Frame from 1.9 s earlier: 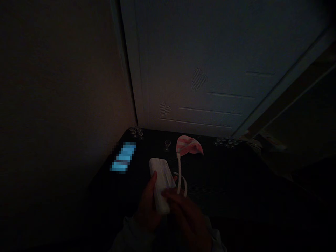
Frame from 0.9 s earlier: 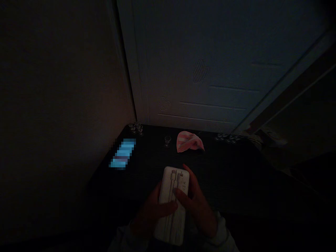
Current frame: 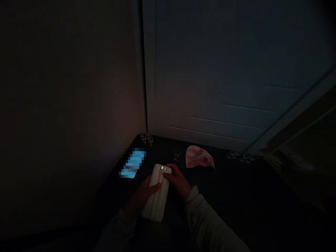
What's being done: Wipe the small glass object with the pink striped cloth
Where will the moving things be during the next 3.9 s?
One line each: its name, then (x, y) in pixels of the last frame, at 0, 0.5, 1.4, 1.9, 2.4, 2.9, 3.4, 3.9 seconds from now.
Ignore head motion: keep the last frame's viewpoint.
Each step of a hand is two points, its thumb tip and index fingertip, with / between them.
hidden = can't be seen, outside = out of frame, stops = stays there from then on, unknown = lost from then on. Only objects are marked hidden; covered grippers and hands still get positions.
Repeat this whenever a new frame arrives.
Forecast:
white power bank with built-in cables: (157, 193) (149, 181) (167, 183) stops
smartphone with lit screen: (133, 164) (133, 164) (136, 163) (139, 150) (143, 150) (147, 149) (149, 151) (156, 159)
left hand: (161, 181)/(160, 174) (155, 174)/(153, 169) (143, 165)/(135, 152) (141, 148)/(142, 149) unknown
right hand: (164, 174)/(165, 168) (157, 168)/(154, 163) (157, 166)/(156, 158) (153, 176)/(151, 176) (155, 174)/(153, 173) (156, 172)/(155, 173) (160, 174)/(156, 173) (165, 167)/(161, 166)

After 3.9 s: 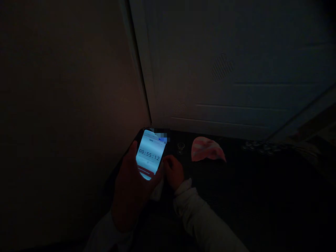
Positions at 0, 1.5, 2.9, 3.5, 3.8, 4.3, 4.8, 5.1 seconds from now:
white power bank with built-in cables: (159, 186) (153, 185) hidden (128, 162) stops
smartphone with lit screen: (150, 155) (151, 168) hidden (127, 154) stops
small clear glass object: (181, 148) (181, 148) (181, 148) (181, 148) (180, 146) (186, 150) (194, 151) (194, 151)
left hand: (160, 169)/(134, 142) (159, 174)/(149, 155) unknown
right hand: (166, 161)/(162, 161) (162, 168)/(159, 164) (158, 169)/(157, 164) (165, 165)/(162, 163) (194, 162)/(188, 151) (213, 146)/(208, 144) (208, 147)/(203, 147) (203, 148)/(204, 143)

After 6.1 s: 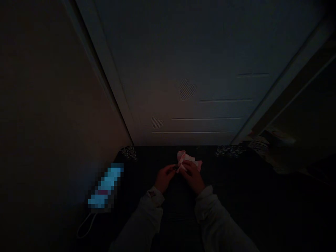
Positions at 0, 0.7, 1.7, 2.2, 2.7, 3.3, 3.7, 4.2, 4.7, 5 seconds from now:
right hand: (181, 170)/(179, 166) (179, 173)/(179, 171) (179, 172)/(179, 173) (180, 172)/(179, 173) (181, 169)/(180, 171) (183, 169)/(182, 170) (182, 170)/(181, 169) stops

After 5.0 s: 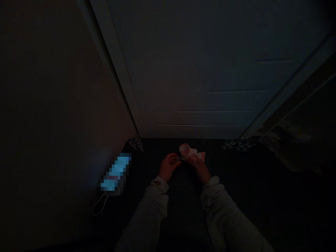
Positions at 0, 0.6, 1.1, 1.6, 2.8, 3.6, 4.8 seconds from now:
left hand: (181, 163)/(177, 155) (181, 162)/(178, 157) (183, 165)/(180, 159) (182, 164)/(179, 158) (182, 163)/(180, 160) (182, 164)/(181, 162) (183, 164)/(181, 163)

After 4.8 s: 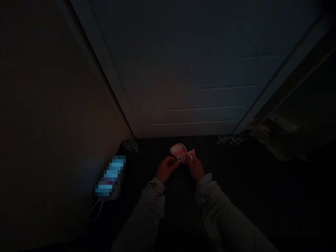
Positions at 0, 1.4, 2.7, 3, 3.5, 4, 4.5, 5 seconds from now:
left hand: (179, 163)/(177, 162) (179, 165)/(176, 158) (180, 166)/(182, 160) (180, 166)/(181, 159) (181, 167)/(183, 160) (177, 162)/(174, 156) (173, 159)/(173, 157) (174, 161)/(174, 157)

